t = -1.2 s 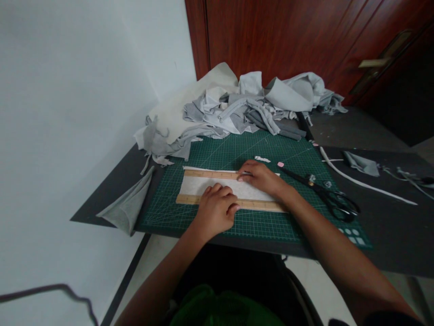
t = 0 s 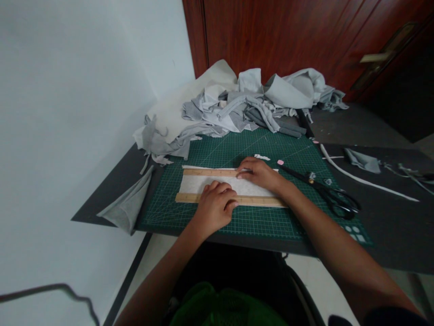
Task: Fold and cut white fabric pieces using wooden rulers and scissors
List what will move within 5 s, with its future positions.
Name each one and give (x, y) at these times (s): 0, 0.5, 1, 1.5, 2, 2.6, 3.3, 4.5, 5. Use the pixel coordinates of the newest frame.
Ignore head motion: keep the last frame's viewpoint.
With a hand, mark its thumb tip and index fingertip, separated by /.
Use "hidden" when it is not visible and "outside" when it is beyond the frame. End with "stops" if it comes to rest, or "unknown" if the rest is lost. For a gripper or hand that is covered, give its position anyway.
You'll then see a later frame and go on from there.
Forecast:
left hand: (236, 203)/(237, 202) (235, 201)/(239, 202) (236, 203)/(237, 205) (236, 203)/(238, 206) (236, 205)/(237, 207) (239, 206)/(238, 208) (238, 206)/(238, 208) (237, 207)/(228, 176) (238, 205)/(222, 174)

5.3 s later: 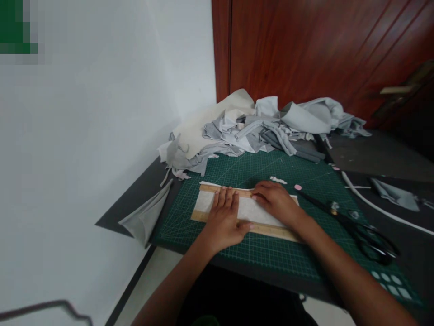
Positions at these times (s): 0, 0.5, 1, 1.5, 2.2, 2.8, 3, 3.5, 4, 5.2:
black scissors: (354, 228) (354, 228) (354, 228) (354, 228) (354, 228) (354, 228) (354, 228) (354, 228) (354, 228) (369, 212)
right hand: (255, 197)/(252, 197) (259, 194)/(259, 195) (272, 194)/(271, 196) (275, 192)/(276, 194) (281, 190)/(278, 191) (292, 191)/(287, 191) (291, 192)/(287, 195) (288, 195)/(287, 200) (294, 194)/(289, 196) (345, 185)/(347, 184)

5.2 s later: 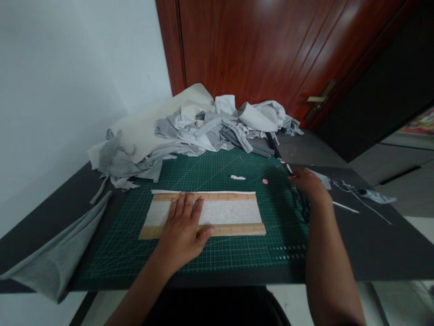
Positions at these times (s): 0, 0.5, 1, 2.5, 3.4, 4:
black scissors: (304, 199) (311, 200) (312, 203) (316, 207) stops
right hand: (288, 177)/(290, 176) (302, 182)/(304, 182) (298, 184)/(298, 183) (253, 192)/(249, 195) (253, 190)/(249, 193) (251, 193)/(249, 192)

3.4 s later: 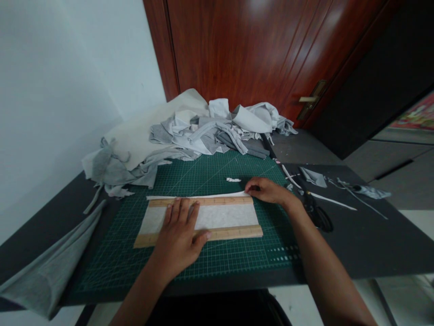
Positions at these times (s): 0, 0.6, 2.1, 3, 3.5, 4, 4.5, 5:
pink tailor's chalk: hidden hidden hidden hidden hidden (257, 181) (249, 195) (248, 195)
left hand: (205, 231)/(199, 206) (205, 231)/(200, 206) (209, 242)/(199, 207) (208, 239)/(202, 209) (206, 235)/(202, 207) (205, 233)/(201, 207) stops
right hand: (250, 192)/(245, 195) (247, 195)/(245, 194) (244, 198)/(246, 198) (246, 195)/(245, 197) (248, 192)/(245, 195) (262, 180)/(258, 179) (250, 196)/(250, 197) (251, 194)/(247, 197)

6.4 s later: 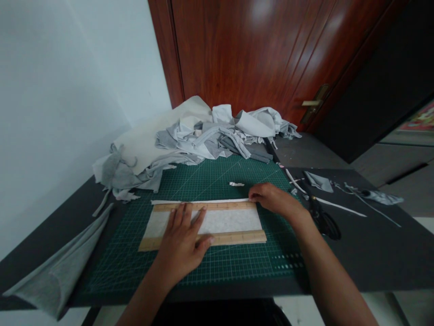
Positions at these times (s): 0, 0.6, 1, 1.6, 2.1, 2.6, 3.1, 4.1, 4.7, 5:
pink tailor's chalk: (250, 199) (249, 199) (252, 199) (255, 197) (248, 195) (248, 197) (252, 198) (247, 191) outside (151, 285)
white fabric piece: (208, 221) (208, 221) (208, 221) (208, 221) (208, 221) (208, 221) (208, 220) (208, 232) stops
left hand: (207, 236)/(205, 211) (207, 236)/(205, 211) (207, 236)/(205, 211) (207, 236)/(205, 211) (206, 236)/(205, 211) (206, 236)/(205, 211) (206, 235)/(205, 211) (208, 238)/(205, 211) (213, 246)/(204, 213) (214, 244)/(204, 213)
right hand: (254, 198)/(251, 204) (252, 199)/(250, 204) (260, 199)/(254, 203) (259, 197)/(257, 200) (249, 196)/(249, 198) (251, 198)/(250, 201) (254, 199)/(252, 202) (250, 192)/(246, 194) outside unknown

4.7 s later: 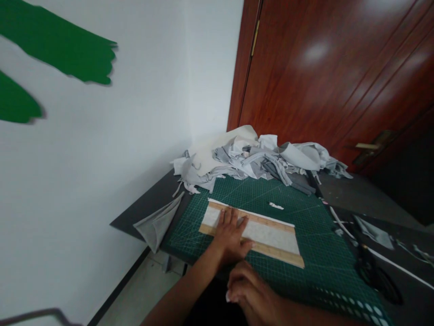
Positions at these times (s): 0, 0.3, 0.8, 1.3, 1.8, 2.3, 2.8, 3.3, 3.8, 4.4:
pink tailor's chalk: (228, 297) (218, 247) (209, 202) (217, 200) (217, 200) (215, 204) stops

